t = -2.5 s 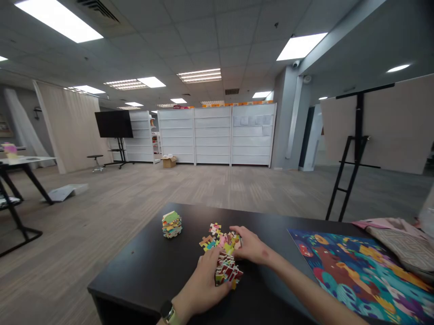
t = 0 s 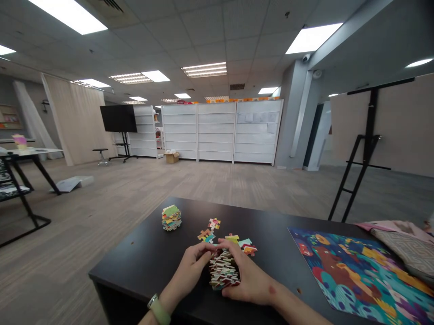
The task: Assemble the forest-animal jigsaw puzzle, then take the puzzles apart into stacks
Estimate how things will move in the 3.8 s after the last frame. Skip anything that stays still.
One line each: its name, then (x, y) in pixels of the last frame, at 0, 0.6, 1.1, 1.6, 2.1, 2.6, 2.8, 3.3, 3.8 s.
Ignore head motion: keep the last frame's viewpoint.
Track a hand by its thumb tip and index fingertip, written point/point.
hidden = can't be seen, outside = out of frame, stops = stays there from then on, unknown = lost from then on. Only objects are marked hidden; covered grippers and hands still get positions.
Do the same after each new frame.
stack of red and multicoloured puzzle pieces: (223, 269) (251, 220) (241, 231) (224, 263) (222, 263) (195, 255) (196, 254) (193, 258) (194, 258)
left hand: (214, 252)/(218, 254) (219, 257)/(222, 239) (212, 257)/(220, 239) (222, 298)/(225, 238) (225, 284)/(228, 241) (191, 271)/(201, 240) (192, 271)/(203, 239) (190, 277)/(200, 243) (190, 280)/(201, 244)
right hand: (228, 299)/(217, 246) (246, 226)/(252, 213) (241, 241)/(240, 223) (225, 297)/(222, 231) (235, 292)/(226, 233) (244, 253)/(236, 234) (237, 250)/(229, 227) (216, 253)/(203, 232) (213, 238)/(211, 225)

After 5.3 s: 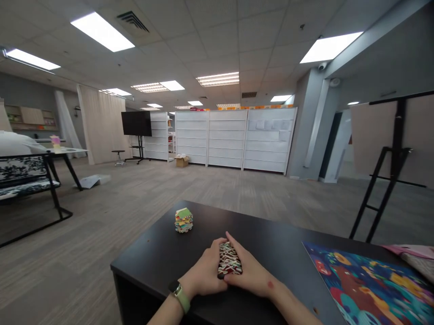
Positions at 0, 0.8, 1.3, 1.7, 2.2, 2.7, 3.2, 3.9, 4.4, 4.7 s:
stack of red and multicoloured puzzle pieces: (229, 259) (211, 228) stops
forest-animal jigsaw puzzle: (370, 287) (370, 287) (375, 290) (343, 287) (310, 284) (287, 279) stops
left hand: (224, 287)/(228, 241) (210, 239)/(206, 220) (208, 238)/(205, 221) (234, 252)/(242, 251) (278, 313)/(282, 288) (255, 288)/(259, 284) (255, 289)/(260, 283) (257, 318)/(261, 299) stops
right hand: (228, 281)/(224, 233) (206, 220)/(208, 225) (293, 243)/(293, 237) unknown

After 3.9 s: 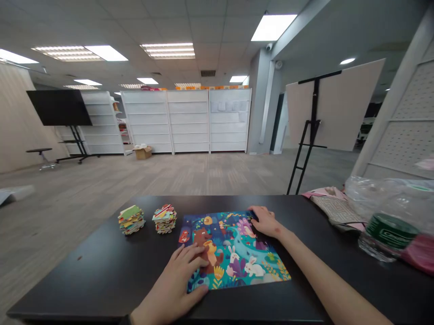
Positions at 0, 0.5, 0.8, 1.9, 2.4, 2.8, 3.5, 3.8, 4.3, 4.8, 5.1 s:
forest-animal jigsaw puzzle: (229, 246) (229, 246) (229, 246) (229, 246) (232, 253) (226, 247) (224, 246) (220, 242) (217, 243) stops
left hand: (205, 288)/(210, 269) (203, 290)/(210, 270) (202, 291)/(210, 271) (201, 291)/(210, 271) (201, 290)/(209, 273) (205, 284)/(210, 265) (206, 283)/(208, 264) (203, 279)/(207, 259) stops
right hand: (254, 220)/(247, 213) (256, 212)/(248, 207) (246, 215)/(243, 211) (247, 215)/(252, 221) (249, 231)/(246, 224) (250, 232)/(242, 225) (247, 222)/(242, 213) (249, 215)/(246, 208) (242, 221)/(240, 215) (241, 236)/(233, 225) (243, 237)/(235, 221)

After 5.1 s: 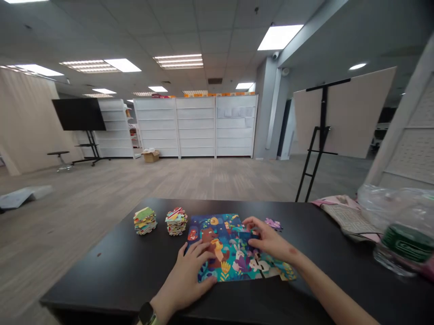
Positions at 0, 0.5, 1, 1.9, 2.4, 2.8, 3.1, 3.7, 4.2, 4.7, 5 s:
forest-animal jigsaw puzzle: (227, 246) (221, 245) (221, 247) (221, 247) (221, 247) (221, 247) (220, 251) (228, 256) stops
small pile of blue and purple puzzle pieces: hidden (272, 281) (279, 264) (280, 274) (277, 241) (275, 224) stops
left hand: (215, 281)/(218, 261) (214, 279)/(218, 261) (214, 279)/(217, 262) (214, 281)/(216, 263) (213, 281)/(217, 263) (213, 288)/(216, 265) (200, 236)/(202, 233) (206, 229)/(209, 220) (218, 228)/(222, 221) (215, 235)/(220, 231) (221, 245)/(224, 236)
right hand: (254, 243)/(246, 227) (280, 286)/(265, 254) (278, 265)/(268, 241) (285, 278)/(273, 253) unknown

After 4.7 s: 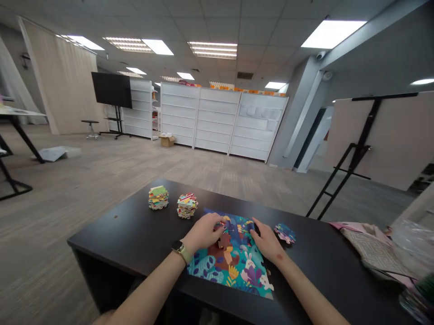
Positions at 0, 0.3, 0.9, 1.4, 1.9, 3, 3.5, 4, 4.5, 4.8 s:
forest-animal jigsaw puzzle: (231, 254) (231, 252) (231, 253) (231, 252) (231, 253) (237, 251) (234, 251) (233, 255) (236, 257) (240, 251)
left hand: (222, 228)/(227, 226) (227, 239)/(231, 232) (228, 236)/(228, 230) (202, 287)/(212, 241) (204, 273)/(215, 240) (223, 267)/(233, 255) outside/(275, 293) outside/(266, 287) (240, 302)/(263, 297) (229, 265)/(252, 254)
right hand: (252, 231)/(248, 221) (252, 227)/(247, 218) (244, 230)/(241, 228) (248, 229)/(243, 226) (248, 230)/(244, 226) (254, 231)/(248, 226) (253, 231)/(247, 228) (255, 228)/(249, 225) stops

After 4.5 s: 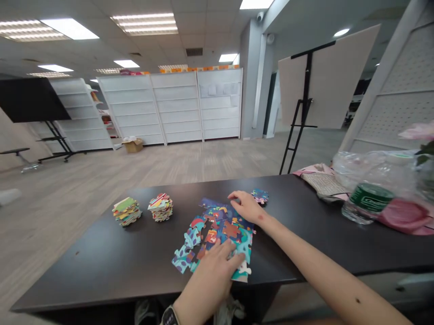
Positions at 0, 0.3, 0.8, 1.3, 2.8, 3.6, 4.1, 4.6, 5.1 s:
forest-animal jigsaw puzzle: (220, 235) (222, 229) (225, 229) (220, 232) (204, 224) (205, 225) (204, 226) (206, 225) (208, 229)
left hand: (229, 272)/(247, 258) (214, 245)/(232, 226) (211, 234)/(208, 216) (207, 253)/(213, 252) (221, 237)/(224, 231) (231, 253)/(225, 230) (231, 255)/(226, 230) (232, 256)/(225, 229) (202, 216)/(201, 209)
right hand: (233, 201)/(228, 200) (235, 200)/(229, 199) (235, 202)/(231, 200) (232, 202)/(238, 210) (232, 204)/(231, 206) (229, 206)/(229, 198) (222, 215)/(223, 209) (224, 209)/(223, 200) (220, 221)/(217, 211)

